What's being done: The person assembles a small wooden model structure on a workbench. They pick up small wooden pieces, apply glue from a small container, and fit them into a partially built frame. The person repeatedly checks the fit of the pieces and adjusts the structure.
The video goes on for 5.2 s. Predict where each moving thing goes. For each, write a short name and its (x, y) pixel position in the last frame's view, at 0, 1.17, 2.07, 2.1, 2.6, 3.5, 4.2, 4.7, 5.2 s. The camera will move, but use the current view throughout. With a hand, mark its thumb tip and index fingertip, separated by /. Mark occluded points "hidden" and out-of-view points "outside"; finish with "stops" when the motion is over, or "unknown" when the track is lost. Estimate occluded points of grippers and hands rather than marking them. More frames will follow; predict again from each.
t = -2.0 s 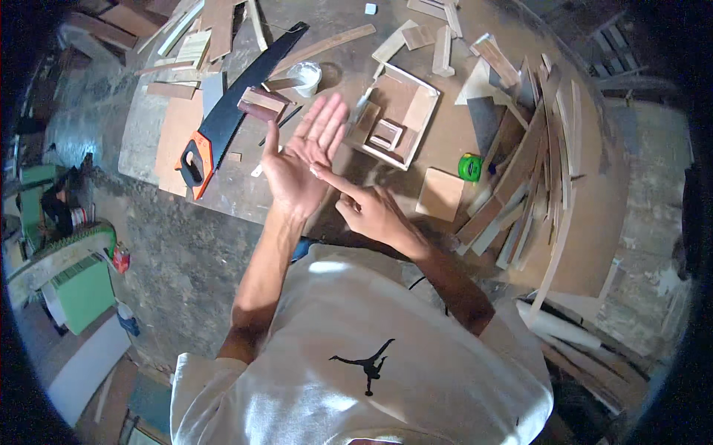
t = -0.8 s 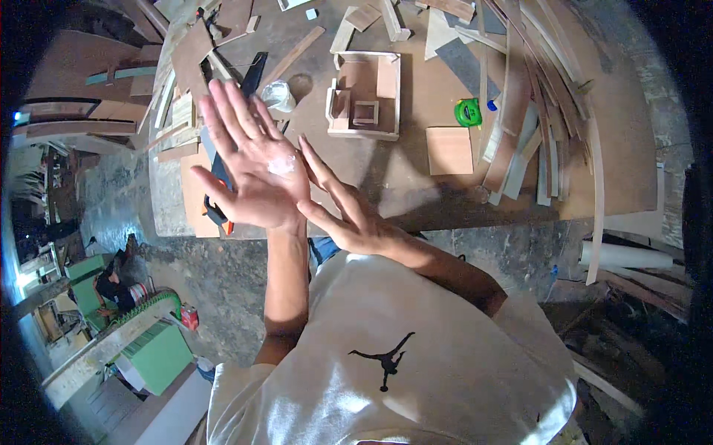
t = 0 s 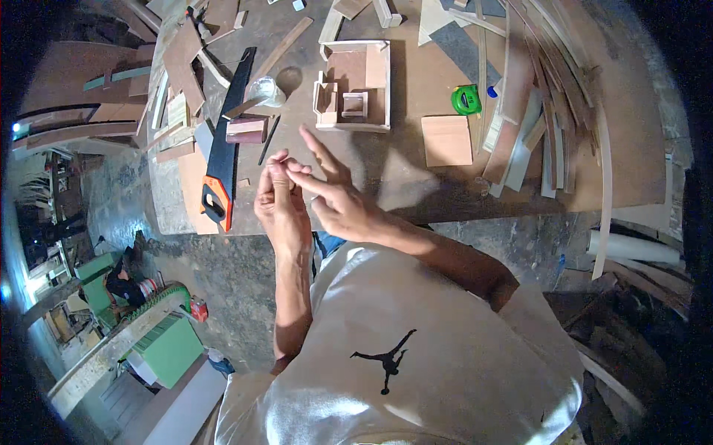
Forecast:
left hand: (275, 168)/(286, 153) (306, 101)/(302, 96) (294, 100)/(298, 97) (294, 101)/(297, 98) (290, 106)/(295, 103) (284, 112)/(291, 110) (287, 124)/(287, 119) (257, 148)/(280, 130) (247, 156)/(270, 123)
right hand: (318, 194)/(285, 168) (395, 126)/(392, 136) (356, 102)/(334, 91) (357, 102)/(334, 92) (349, 105)/(336, 89) (345, 101)/(335, 88) (348, 93)/(343, 84) (354, 149)/(346, 141) (344, 164)/(345, 168)

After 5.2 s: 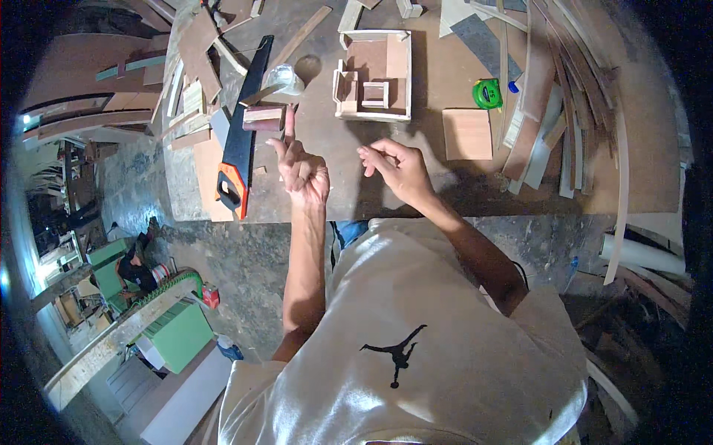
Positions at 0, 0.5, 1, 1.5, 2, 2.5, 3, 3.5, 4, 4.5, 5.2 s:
left hand: (264, 144)/(288, 111) (270, 147)/(281, 120) (317, 117)/(326, 114) (340, 117)/(340, 108) (358, 114)/(351, 109) stops
right hand: (364, 154)/(364, 158) (369, 166)/(370, 168) (385, 109)/(379, 108) (350, 104)/(351, 65) (353, 105)/(343, 77) (358, 104)/(349, 77) (358, 102)/(344, 74) (358, 101)/(347, 74) (359, 98)/(347, 71) (359, 100)/(348, 73) (362, 100)/(350, 76)

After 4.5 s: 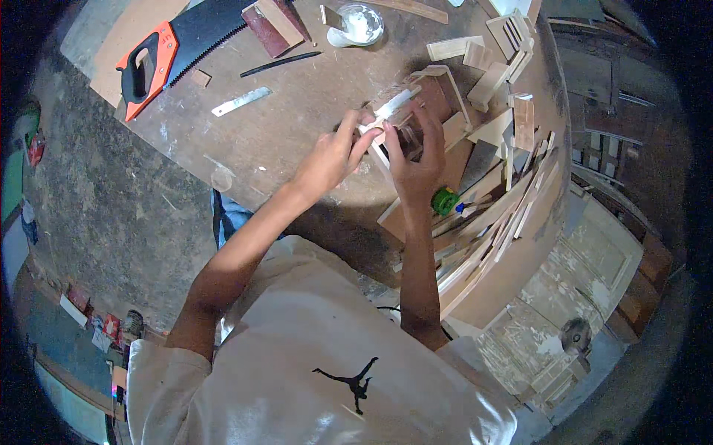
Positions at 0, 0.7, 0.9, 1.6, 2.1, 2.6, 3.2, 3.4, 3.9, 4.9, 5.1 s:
left hand: (375, 137)/(367, 118) (374, 137)/(366, 120) (376, 137)/(367, 119) (370, 147)/(365, 122) (372, 146)/(363, 124) (372, 147)/(366, 121) (371, 147)/(366, 120) (373, 146)/(366, 121) (369, 146)/(365, 120) (361, 118)/(354, 102) (361, 118)/(352, 105)
right hand: (388, 131)/(415, 105) (390, 134)/(414, 111) (389, 131)/(414, 109) (384, 134)/(410, 109) (382, 133)/(410, 109) (380, 133)/(409, 109) (381, 132)/(410, 109) (382, 131)/(409, 110) (381, 132)/(413, 108) (411, 169)/(407, 162) (407, 169)/(406, 163)

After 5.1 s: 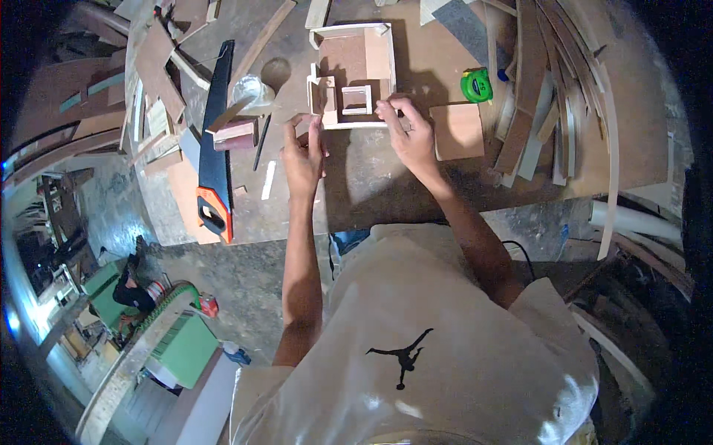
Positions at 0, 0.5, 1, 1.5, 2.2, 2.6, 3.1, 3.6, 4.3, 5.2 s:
left hand: (317, 122)/(310, 119) (319, 122)/(311, 119) (319, 123)/(313, 119) (317, 123)/(313, 121) (264, 187)/(268, 167) (263, 187)/(271, 166) (212, 263)/(209, 246) (181, 293)/(180, 281) (140, 231)/(144, 222) (137, 223)/(141, 210)
right hand: (382, 110)/(382, 106) (379, 104)/(382, 97) (380, 105)/(383, 98) (377, 108)/(379, 100) (314, 192)/(310, 182) (344, 210)/(343, 201) (254, 267)/(253, 261) (196, 296)/(191, 291) (128, 243)/(131, 236) (148, 260)/(147, 256)

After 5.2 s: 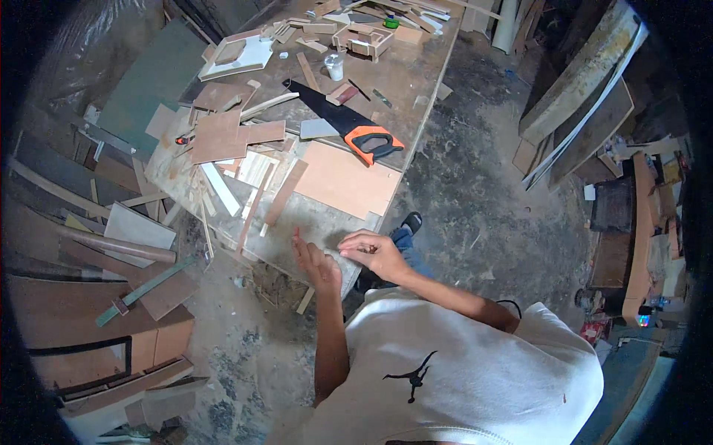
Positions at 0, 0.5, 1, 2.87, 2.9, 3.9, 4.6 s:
left hand: (297, 243)/(294, 227) (286, 254)/(283, 240) (283, 220)/(289, 206) (338, 173)/(334, 160) (343, 167)/(339, 154) (422, 78)/(428, 77) (359, 114)/(357, 110)
right hand: (347, 255)/(342, 248) (334, 275)/(329, 270) (333, 256)/(330, 254) (402, 174)/(397, 173) (408, 168)/(403, 167) (480, 89)/(482, 100) (390, 65)/(380, 68)

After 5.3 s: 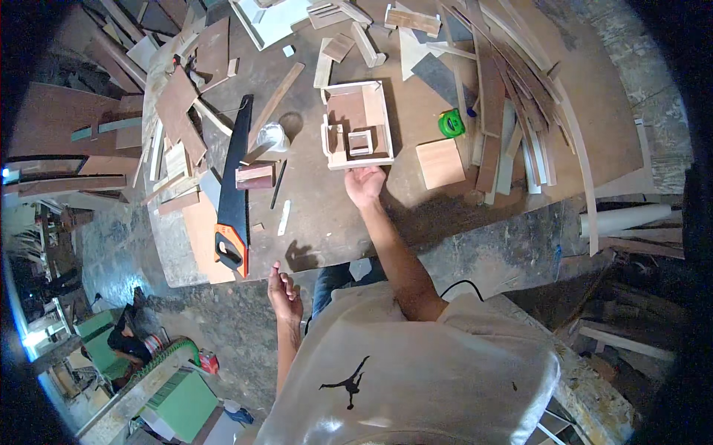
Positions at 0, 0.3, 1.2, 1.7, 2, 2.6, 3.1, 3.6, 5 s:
small wooden model frame: (358, 125) (357, 125) (360, 127) (359, 118) (334, 70) (277, 52) (266, 56) (266, 57) (259, 66)
left hand: (272, 270)/(278, 263) (268, 267)/(274, 261) (281, 266)/(287, 259) (283, 266)/(287, 260) (280, 265)/(285, 258) (288, 280)/(294, 273) (291, 284)/(298, 278) stops
right hand: (372, 156)/(364, 148) (387, 179)/(378, 173) (399, 98)/(363, 113) (399, 89)/(366, 100) (367, 37)/(347, 45) (282, 13)/(279, 39) (263, 18)/(259, 48) (255, 26)/(256, 50) (247, 37)/(249, 55)

